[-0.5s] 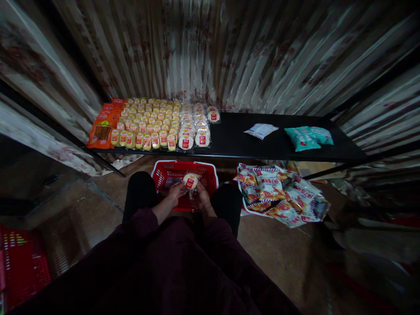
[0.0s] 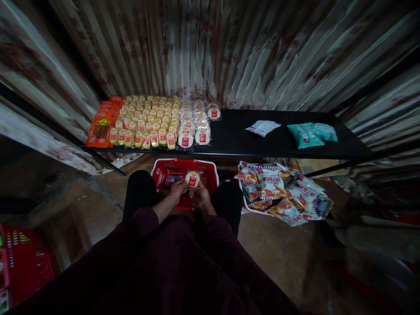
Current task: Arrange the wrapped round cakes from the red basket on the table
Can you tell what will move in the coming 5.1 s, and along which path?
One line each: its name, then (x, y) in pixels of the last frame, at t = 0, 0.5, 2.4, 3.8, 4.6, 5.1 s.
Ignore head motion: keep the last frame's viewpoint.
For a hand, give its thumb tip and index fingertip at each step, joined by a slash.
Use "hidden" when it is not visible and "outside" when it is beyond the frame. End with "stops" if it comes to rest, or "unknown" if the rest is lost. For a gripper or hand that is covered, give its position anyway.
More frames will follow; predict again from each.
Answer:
wrapped round white cake with red label: (192, 179) (193, 179) (194, 181) (196, 180) (210, 166) (219, 155)
left hand: (188, 182)/(187, 183) (189, 183)/(190, 182) (190, 189)/(190, 187) (189, 181)/(190, 180) (203, 170)/(205, 165) (210, 160)/(209, 156)
right hand: (200, 179)/(195, 181) (198, 181)/(195, 180) (190, 185)/(190, 183) (202, 179)/(198, 178) (218, 168)/(217, 164) (226, 160)/(225, 157)

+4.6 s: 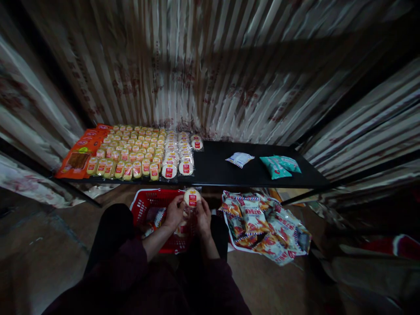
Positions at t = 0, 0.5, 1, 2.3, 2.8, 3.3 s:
wrapped round white cake with red label: (192, 198) (200, 187) (204, 177) (208, 154) (204, 150) (200, 149)
left hand: (184, 203)/(187, 197) (191, 191)/(191, 187) (194, 183)/(195, 180) (204, 168)/(208, 159) (207, 162)/(208, 153) (204, 153)/(206, 151)
right hand: (199, 201)/(199, 196) (207, 192)/(207, 188) (210, 182)/(210, 179) (212, 158)/(212, 156) (208, 154)/(208, 153) (204, 153)/(204, 152)

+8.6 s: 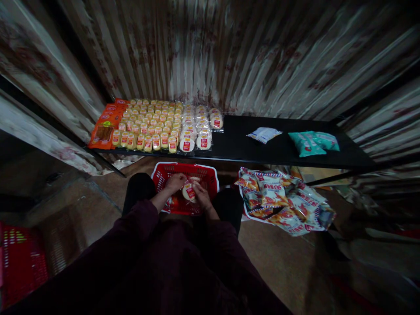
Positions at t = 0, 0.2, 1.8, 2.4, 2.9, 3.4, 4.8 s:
wrapped round white cake with red label: (190, 191) (195, 186) (192, 181) (190, 184) (194, 183) (194, 185) (211, 174)

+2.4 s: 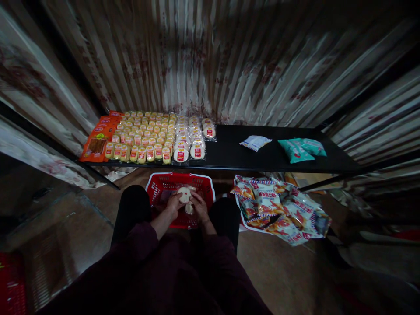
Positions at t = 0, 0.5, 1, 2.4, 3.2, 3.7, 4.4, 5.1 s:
wrapped round white cake with red label: (184, 195) (188, 194) (189, 196) (205, 185) (214, 162) (216, 160) (221, 152) (218, 141)
left hand: (182, 195)/(182, 192) (185, 198)/(187, 196) (184, 201)/(184, 198) (201, 191)/(201, 189) (208, 169)/(209, 167) (210, 167)/(210, 165) (215, 157)/(215, 155) (217, 153)/(218, 145)

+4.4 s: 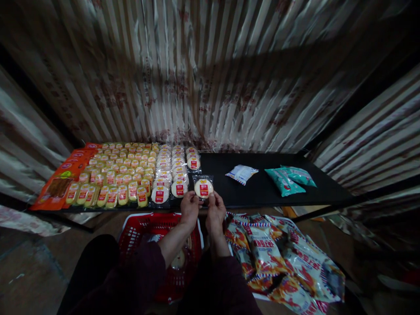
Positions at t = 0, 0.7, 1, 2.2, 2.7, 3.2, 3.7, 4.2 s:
wrapped round white cake with red label: (203, 188) (201, 173) (200, 167) (195, 167) stops
left hand: (198, 195)/(197, 193) (200, 189)/(200, 179) (201, 182)/(202, 173) (199, 177)/(203, 175) (199, 179)/(203, 179) (196, 196)/(201, 195) (179, 236)/(183, 235) (172, 253)/(177, 252)
right hand: (213, 194)/(212, 191) (208, 177)/(208, 176) (205, 172)/(206, 172) (201, 175)/(203, 169) (202, 178)/(204, 171) (197, 195)/(195, 188) (180, 237)/(176, 228) unknown

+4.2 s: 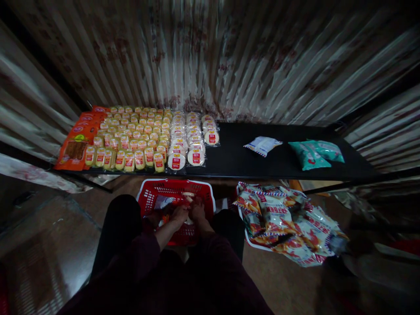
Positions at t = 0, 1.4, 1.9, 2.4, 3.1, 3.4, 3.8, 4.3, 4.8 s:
wrapped round white cake with red label: hidden (175, 206) (182, 211) (191, 205) (194, 201) (197, 200) (197, 201) (196, 203) (187, 201)
left hand: (187, 213)/(192, 212) (176, 205)/(178, 205) (183, 214)/(184, 208) (186, 205)/(186, 201) (188, 202)/(190, 202) (190, 203)/(190, 206) (189, 204)/(190, 206) (196, 208)/(196, 202) (187, 202)/(186, 198)

